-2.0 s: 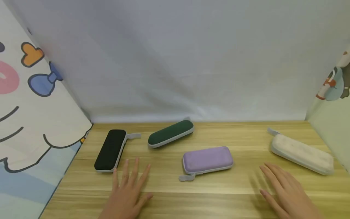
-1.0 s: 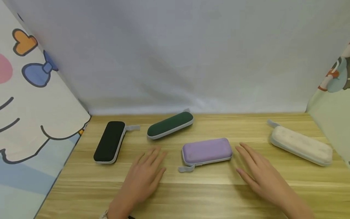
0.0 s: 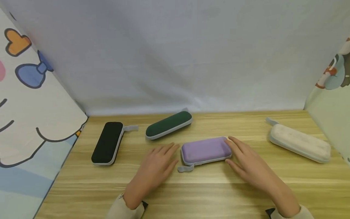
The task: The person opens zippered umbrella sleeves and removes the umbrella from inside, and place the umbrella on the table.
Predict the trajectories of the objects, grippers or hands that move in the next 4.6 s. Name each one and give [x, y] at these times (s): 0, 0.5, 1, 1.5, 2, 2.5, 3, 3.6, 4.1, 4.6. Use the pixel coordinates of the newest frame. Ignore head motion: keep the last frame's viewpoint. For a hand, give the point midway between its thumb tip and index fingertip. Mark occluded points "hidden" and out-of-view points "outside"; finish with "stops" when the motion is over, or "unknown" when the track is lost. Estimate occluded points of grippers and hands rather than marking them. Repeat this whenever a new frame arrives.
purple zippered umbrella case: [206, 151] [206, 151] [207, 152] [211, 158] [213, 160] [213, 160] [212, 160] [210, 159] [211, 159] [214, 159]
left hand: [177, 150] [183, 151] [182, 153] [188, 166] [191, 171] [201, 171] [200, 171] [200, 173] [199, 172] [198, 165]
right hand: [220, 147] [218, 149] [218, 150] [220, 149] [219, 149] [212, 160] [207, 166] [207, 163] [209, 164] [212, 160]

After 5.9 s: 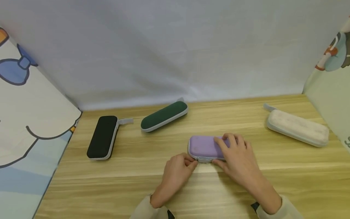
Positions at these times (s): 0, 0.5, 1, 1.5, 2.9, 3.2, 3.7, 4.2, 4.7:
left hand: [193, 159] [193, 160] [191, 160] [189, 161] [184, 164] [184, 164] [185, 165] [184, 164] [183, 161]

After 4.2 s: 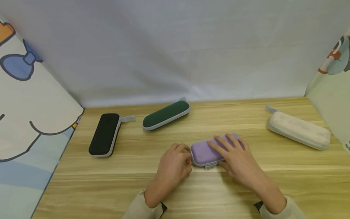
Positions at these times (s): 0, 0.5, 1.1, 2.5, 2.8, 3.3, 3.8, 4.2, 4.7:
purple zippered umbrella case: [215, 151] [215, 151] [215, 151] [213, 156] [213, 157] stops
left hand: [185, 163] [183, 161] [183, 159] [182, 156] [182, 155] [182, 156] [183, 154] [184, 152] [186, 152]
right hand: [209, 149] [209, 149] [208, 150] [208, 155] [208, 156] stops

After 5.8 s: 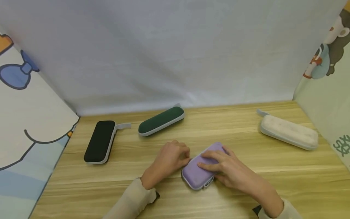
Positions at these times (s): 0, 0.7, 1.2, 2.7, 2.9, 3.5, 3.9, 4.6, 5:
left hand: [186, 157] [189, 154] [191, 152] [203, 143] [203, 142] [205, 142] [206, 140] [208, 140] [202, 140]

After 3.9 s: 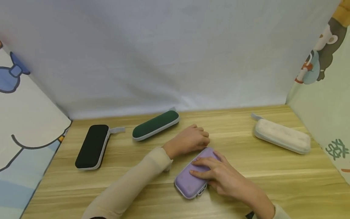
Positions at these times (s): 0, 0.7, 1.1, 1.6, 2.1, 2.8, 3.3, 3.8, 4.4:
purple zippered umbrella case: [197, 173] [197, 174] [197, 173] [195, 173] [192, 174] [192, 175] [197, 173] [205, 168] [206, 165]
left hand: [201, 144] [203, 144] [197, 144] [187, 144] [183, 146] [182, 147] [177, 152] [176, 160] [177, 164]
right hand: [194, 173] [194, 174] [195, 173] [196, 172] [191, 173] [181, 176] [190, 179] [209, 174] [198, 163]

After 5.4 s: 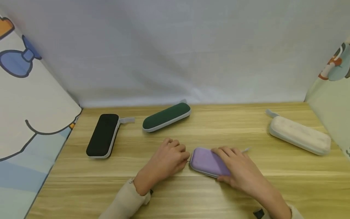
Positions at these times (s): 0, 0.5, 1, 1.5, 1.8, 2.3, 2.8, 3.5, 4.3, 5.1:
purple zippered umbrella case: [215, 164] [215, 167] [215, 170] [215, 171] [214, 173] [212, 177] [214, 177] [215, 177] [214, 176] [209, 175]
left hand: [184, 156] [182, 156] [182, 155] [182, 156] [182, 157] [184, 158] [189, 157] [194, 156] [205, 154] [200, 156]
right hand: [210, 160] [209, 164] [209, 166] [208, 169] [208, 171] [206, 175] [211, 175] [212, 177] [211, 177] [205, 174]

